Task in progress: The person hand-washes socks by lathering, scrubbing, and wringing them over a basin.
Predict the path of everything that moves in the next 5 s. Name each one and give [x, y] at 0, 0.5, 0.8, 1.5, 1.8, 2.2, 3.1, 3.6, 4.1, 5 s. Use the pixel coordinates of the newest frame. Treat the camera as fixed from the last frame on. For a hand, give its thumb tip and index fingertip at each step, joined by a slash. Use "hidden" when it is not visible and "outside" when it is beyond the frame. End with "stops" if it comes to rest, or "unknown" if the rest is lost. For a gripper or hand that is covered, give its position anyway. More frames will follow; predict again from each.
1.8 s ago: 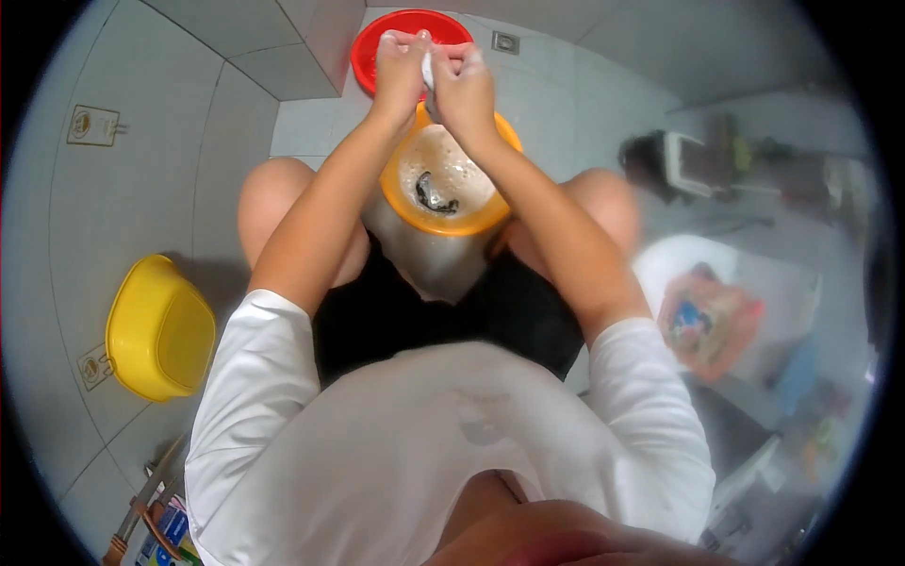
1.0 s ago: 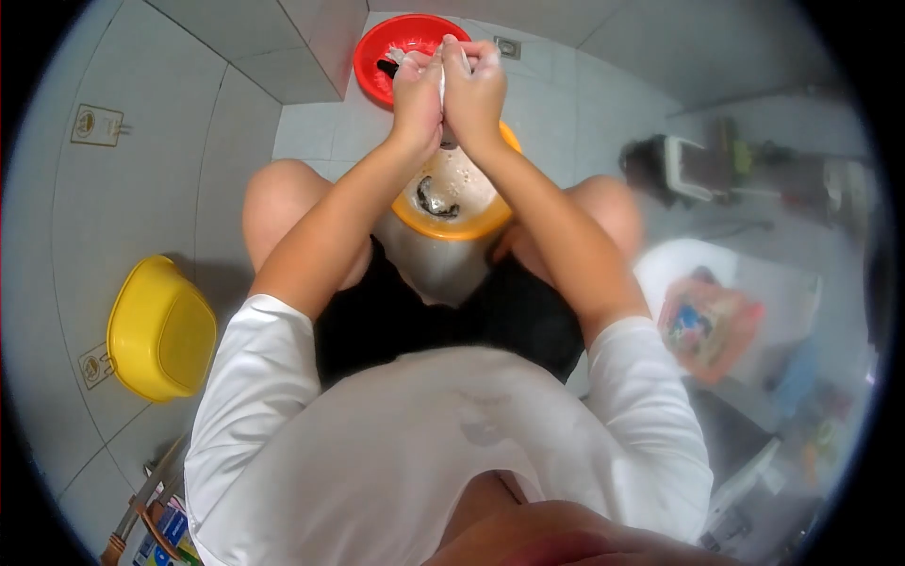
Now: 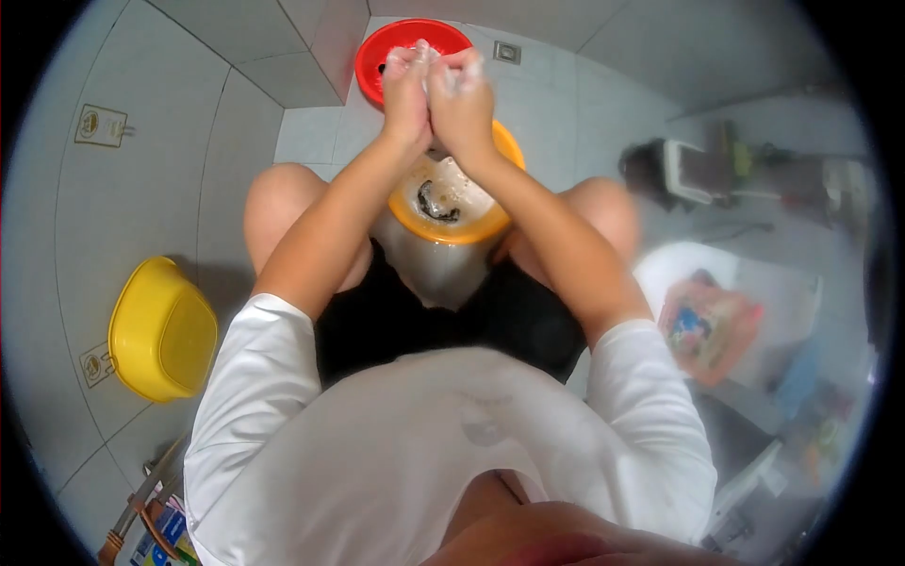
white sock: [428, 78] [442, 92] [439, 81] [447, 59] [455, 72] [446, 52] [516, 65] [512, 63] [486, 61] [501, 52]
left hand: [420, 44]/[422, 54] [431, 46]/[431, 54] [431, 44]/[432, 54] [433, 23]/[430, 26] [457, 44]/[451, 39] [407, 17]/[402, 9] [486, 92]/[480, 84] [487, 81]/[482, 77] [469, 66]/[485, 60] [478, 69]/[482, 65]
right hand: [430, 62]/[444, 65] [446, 43]/[458, 49] [440, 51]/[455, 53] [475, 31]/[486, 35] [485, 26]/[480, 26] [459, 41]/[428, 58] [545, 34]/[536, 48] [526, 36]/[506, 28] [485, 32]/[478, 19] [510, 14]/outside

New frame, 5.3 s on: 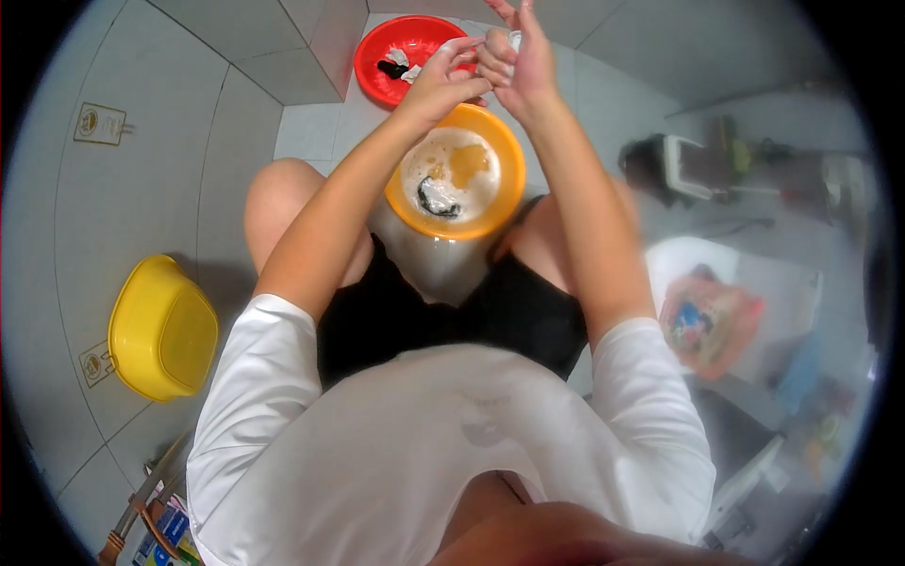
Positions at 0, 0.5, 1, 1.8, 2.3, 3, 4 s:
white sock: [509, 47] [485, 57] [456, 50] [461, 24] [465, 68] [461, 65] [426, 62]
left hand: [490, 78]/[479, 42] [491, 83]/[483, 49] [454, 57]/[450, 41] [405, 20]/[402, 20] [460, 42]/[471, 64] [447, 50]/[467, 60] [409, 39]/[430, 51]
right hand: [516, 4]/outside [493, 8]/[472, 4] [471, 58]/[472, 23] [504, 39]/[504, 24] [454, 45]/[463, 53] [444, 47]/[449, 60] [430, 67]/[431, 87]

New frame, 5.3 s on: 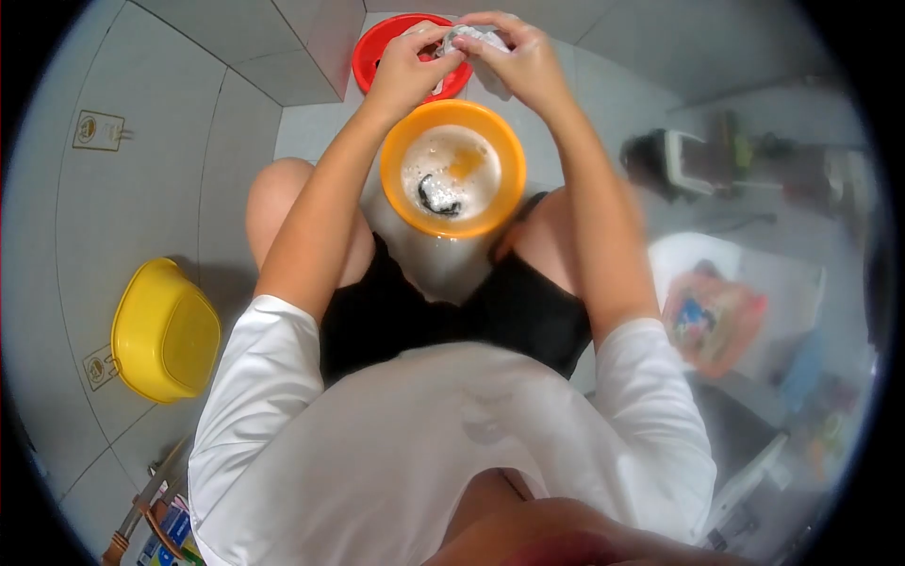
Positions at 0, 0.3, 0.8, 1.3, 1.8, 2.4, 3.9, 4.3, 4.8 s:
white sock: [474, 45] [485, 68] [467, 59] [478, 62] [457, 72] [447, 71] [444, 74] [455, 68] [442, 68]
left hand: [463, 54]/[463, 35] [466, 71]/[472, 65] [447, 52]/[445, 49] [450, 58]/[447, 48] [455, 42]/[472, 61] [440, 40]/[459, 52] [434, 50]/[453, 53] [449, 39]/[469, 45] [445, 42]/[457, 54]
right hand: [459, 43]/[462, 29] [448, 56]/[451, 42] [480, 23]/[473, 15] [496, 16]/[480, 15] [447, 44]/[449, 30] [456, 37]/[458, 28] [440, 55]/[443, 43] [461, 37]/[464, 23] [450, 44]/[436, 43]

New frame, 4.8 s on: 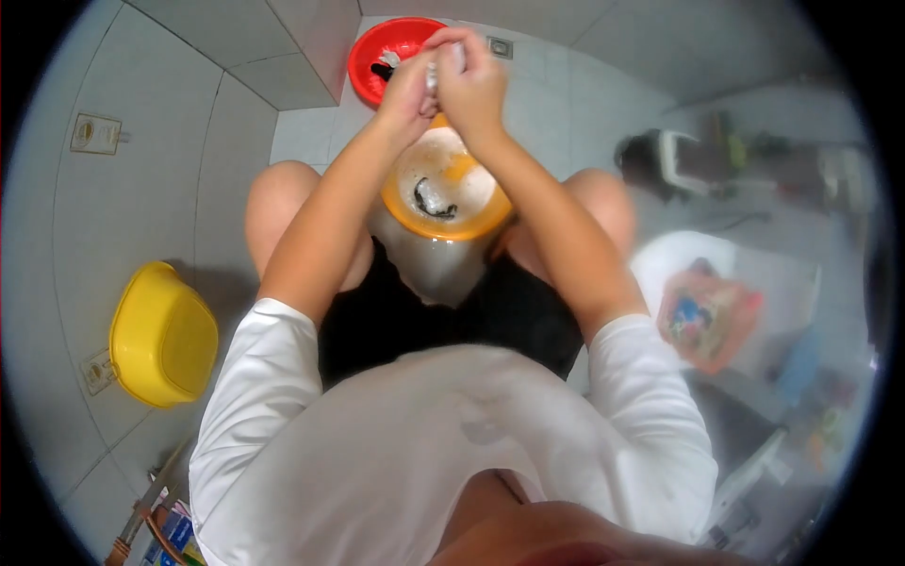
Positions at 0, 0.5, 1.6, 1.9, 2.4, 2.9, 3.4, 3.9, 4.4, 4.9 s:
white sock: [438, 72] [434, 60] [425, 74] [412, 59] [433, 77] [427, 68] [440, 76] [412, 77] [445, 71] [441, 53]
left hand: [442, 47]/[454, 59] [434, 44]/[450, 57] [430, 44]/[454, 51] [420, 29]/[431, 43] [436, 38]/[452, 50] [419, 38]/[431, 46] [434, 38]/[447, 56] [419, 41]/[436, 54] [427, 43]/[447, 51] [431, 52]/[448, 63]
right hand: [447, 49]/[433, 48] [428, 59]/[420, 53] [425, 63]/[418, 46] [426, 58]/[436, 41] [437, 45]/[451, 51] [400, 86]/[409, 82] [422, 52]/[432, 54] [396, 93]/[406, 96] [449, 31]/[458, 30] [446, 31]/[456, 5]

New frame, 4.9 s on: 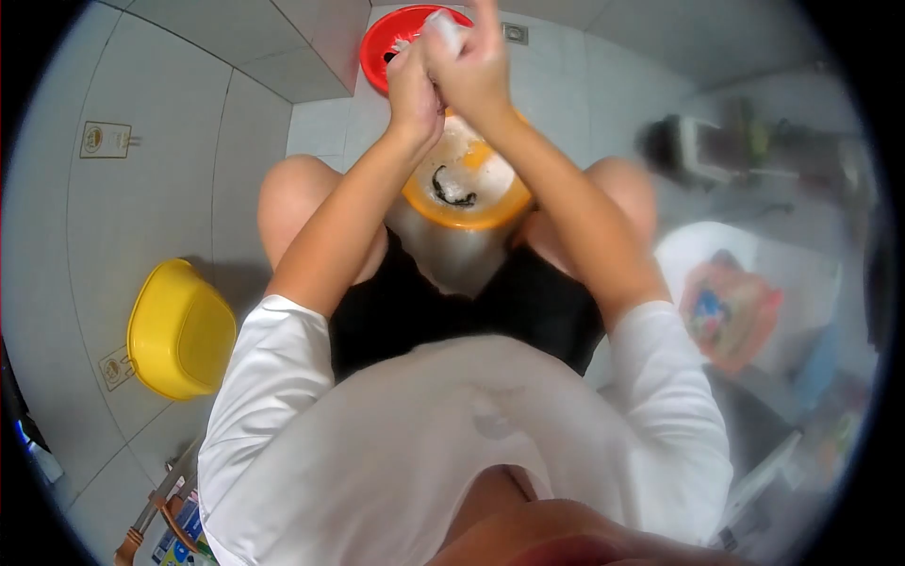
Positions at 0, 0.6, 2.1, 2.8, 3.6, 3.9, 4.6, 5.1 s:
white sock: [444, 38] [430, 35] [441, 60] [472, 38] [479, 37] [483, 42] [460, 39] [485, 51]
left hand: [434, 38]/[453, 48] [433, 38]/[457, 43] [434, 30]/[452, 43] [474, 51]/[480, 41] [475, 57]/[486, 57] [451, 31]/[458, 27] [465, 54]/[466, 40] [472, 64]/[478, 52]
right hand: [447, 16]/outside [432, 38]/[432, 18] [434, 37]/[428, 22] [479, 18]/outside [482, 3]/outside outside [456, 13]/outside [496, 14]/[481, 14]

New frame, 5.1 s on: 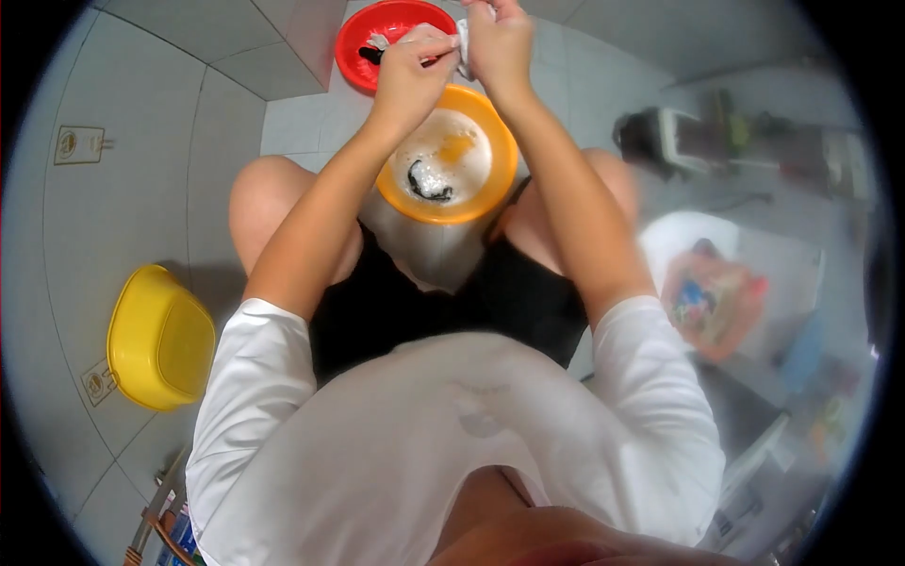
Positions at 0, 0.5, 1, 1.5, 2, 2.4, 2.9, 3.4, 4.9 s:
white sock: [464, 42] [446, 33] [463, 24] [449, 21] [461, 25] [455, 17] [469, 39] [440, 38] [398, 65]
left hand: [450, 56]/[456, 44] [447, 50]/[454, 35] [449, 56]/[454, 44] [441, 44]/[450, 23] [444, 41]/[453, 28] [442, 39]/[451, 18] [452, 46]/[460, 31] [426, 32]/[441, 18] [400, 26]/[413, 15]
right hand: [476, 5]/[461, 6] outside/[447, 4] outside outside outside outside outside outside [388, 55]/[385, 34]

